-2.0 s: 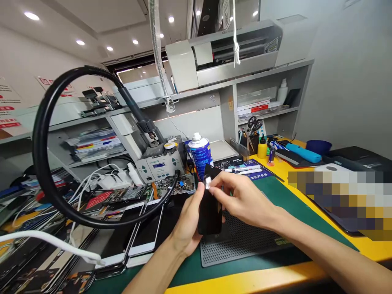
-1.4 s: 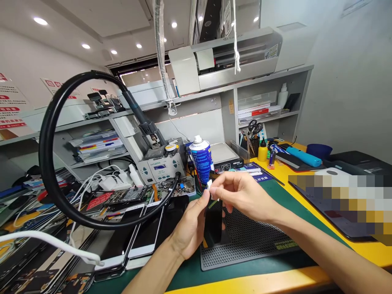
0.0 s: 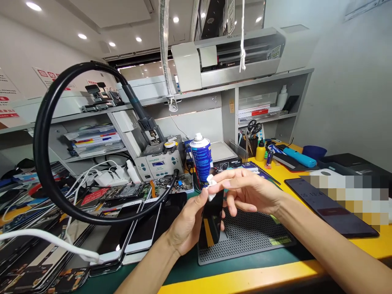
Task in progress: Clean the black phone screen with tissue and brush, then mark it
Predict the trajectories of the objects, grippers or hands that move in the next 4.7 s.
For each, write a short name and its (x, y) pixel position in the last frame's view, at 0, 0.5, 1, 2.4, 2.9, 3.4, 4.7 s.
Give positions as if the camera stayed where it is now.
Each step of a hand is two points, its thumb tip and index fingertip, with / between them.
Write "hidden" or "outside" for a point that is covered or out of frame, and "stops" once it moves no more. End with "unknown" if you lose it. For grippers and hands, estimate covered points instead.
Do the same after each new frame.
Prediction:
black smartphone: (211, 216) (211, 213) (210, 212) (200, 200) (193, 199) (189, 192) (192, 194)
white tissue: (211, 187) (216, 197) (216, 194) (229, 188) (225, 194) (222, 201) (221, 186)
left hand: (206, 188)/(224, 204) (209, 192)/(220, 200) (210, 188)/(223, 197) (192, 182)/(215, 188) (185, 182)/(210, 187) (183, 176)/(206, 179) (187, 175)/(208, 179)
right hand: (223, 187)/(212, 185) (224, 189)/(214, 193) (216, 193)/(216, 193) (235, 163)/(232, 174) unknown

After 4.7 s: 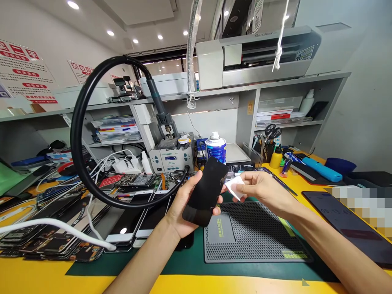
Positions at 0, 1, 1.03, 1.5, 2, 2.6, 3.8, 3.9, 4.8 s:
black smartphone: (206, 191) (207, 193) (207, 193) (207, 193) (208, 195) (204, 191) (208, 196) (209, 195) (216, 201)
white tissue: (235, 188) (234, 191) (234, 191) (233, 191) (236, 195) (234, 190) (228, 185) (227, 186) (207, 212)
left hand: (202, 172)/(223, 179) (204, 173)/(224, 180) (205, 173)/(224, 180) (206, 175)/(223, 184) (205, 175)/(226, 186) (203, 172)/(222, 177) (202, 175)/(225, 184) (203, 175)/(225, 185) (215, 181)/(226, 199)
right hand: (232, 187)/(231, 192) (236, 186)/(227, 185) (235, 188)/(226, 187) (233, 194)/(235, 194) (233, 193)/(228, 198) (236, 194)/(228, 193) (226, 185)/(232, 189) (225, 185)/(232, 193) (203, 216)/(222, 220)

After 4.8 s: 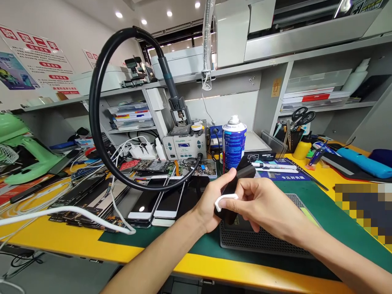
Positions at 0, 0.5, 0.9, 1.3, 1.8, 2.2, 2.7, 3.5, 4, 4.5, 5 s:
black smartphone: (235, 189) (233, 188) (232, 186) (230, 183) (227, 181) (228, 181) (231, 183) (234, 188) (241, 197) stops
white tissue: (224, 200) (227, 204) (235, 211) (232, 203) (227, 198) (225, 196) (222, 193) (234, 179) (244, 171) (244, 172) (254, 158)
left hand: (234, 169)/(246, 188) (232, 168)/(241, 182) (229, 167)/(239, 176) (224, 164)/(241, 173) (218, 162)/(241, 168) (219, 163)/(244, 170) (224, 166)/(249, 174) (225, 167)/(250, 182) (232, 174)/(261, 193) (235, 177)/(261, 197) (231, 174)/(263, 185)
right hand: (220, 203)/(241, 209) (223, 205)/(244, 210) (231, 211)/(253, 212) (227, 202)/(253, 206) (226, 198)/(237, 190) (225, 192)/(228, 182) (223, 190)/(229, 178) (233, 175)/(240, 181) (246, 169)/(249, 177) (244, 169)/(244, 163) (256, 157)/(256, 170)

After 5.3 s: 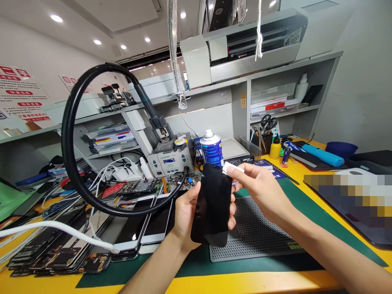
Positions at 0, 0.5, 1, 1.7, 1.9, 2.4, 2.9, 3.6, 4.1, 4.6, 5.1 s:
black smartphone: (213, 204) (214, 203) (210, 197) (216, 201) (212, 196) (213, 199) (214, 197) (212, 194) (211, 192) stops
white tissue: (230, 169) (231, 168) (222, 194) (227, 174) (223, 185) (223, 200) (226, 212) (221, 208) (219, 198) (216, 205) (213, 213)
left hand: (200, 180)/(234, 186) (201, 178)/(236, 192) (199, 177)/(228, 184) (201, 177)/(235, 191) (199, 176)/(230, 185) (202, 177)/(228, 187) (204, 176)/(229, 182) (202, 177)/(225, 178) stops
right hand: (227, 167)/(234, 182) (229, 168)/(233, 180) (220, 195)/(226, 187) (225, 173)/(230, 189) (220, 183)/(222, 185) (221, 201)/(226, 189) (224, 217)/(222, 187) (220, 210)/(221, 193) (217, 197)/(218, 191) unknown

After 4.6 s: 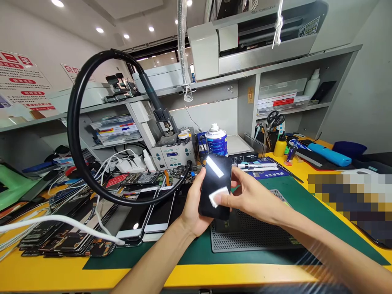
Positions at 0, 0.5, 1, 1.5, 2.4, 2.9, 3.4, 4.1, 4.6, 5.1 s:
black smartphone: (216, 186) (214, 184) (215, 185) (215, 185) (216, 186) (217, 186) (217, 185) (219, 186) (224, 187) (220, 186)
white tissue: (220, 199) (216, 206) (220, 206) (226, 206) (231, 202) (226, 201) (221, 196) (220, 191) (221, 189) (231, 189)
left hand: (206, 169)/(228, 172) (205, 169)/(228, 174) (205, 169)/(228, 176) (204, 170)/(230, 176) (205, 169)/(232, 179) (205, 170)/(232, 178) (207, 171)/(233, 175) (208, 173)/(236, 178) (212, 174)/(239, 182) (208, 170)/(231, 175)

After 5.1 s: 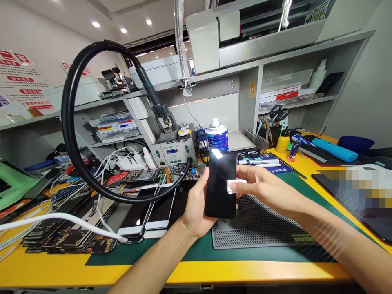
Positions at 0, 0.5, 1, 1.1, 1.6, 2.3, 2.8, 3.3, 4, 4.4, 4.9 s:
black smartphone: (221, 183) (225, 187) (221, 186) (224, 188) (222, 187) (229, 192) (221, 187) (229, 193) (226, 191) (231, 196) (224, 190)
white tissue: (233, 186) (220, 179) (231, 178) (227, 176) (231, 175) (225, 170) (235, 172) (229, 166) (238, 166) (235, 162) (244, 160)
left hand: (209, 167)/(233, 172) (214, 172)/(240, 176) (210, 170)/(237, 177) (212, 171)/(241, 180) (210, 169)/(238, 179) (217, 176)/(246, 195) (210, 171)/(239, 179) (218, 176)/(246, 196) (216, 173)/(246, 188) (222, 176)/(249, 194) (213, 171)/(244, 180)
right hand: (228, 185)/(232, 187) (218, 179)/(226, 186) (225, 177)/(232, 184) (222, 176)/(231, 186) (226, 173)/(234, 184) (222, 170)/(232, 189) (230, 169)/(239, 181) (227, 166)/(236, 186) (234, 162)/(241, 170) (234, 161)/(247, 172) (239, 158)/(239, 171)

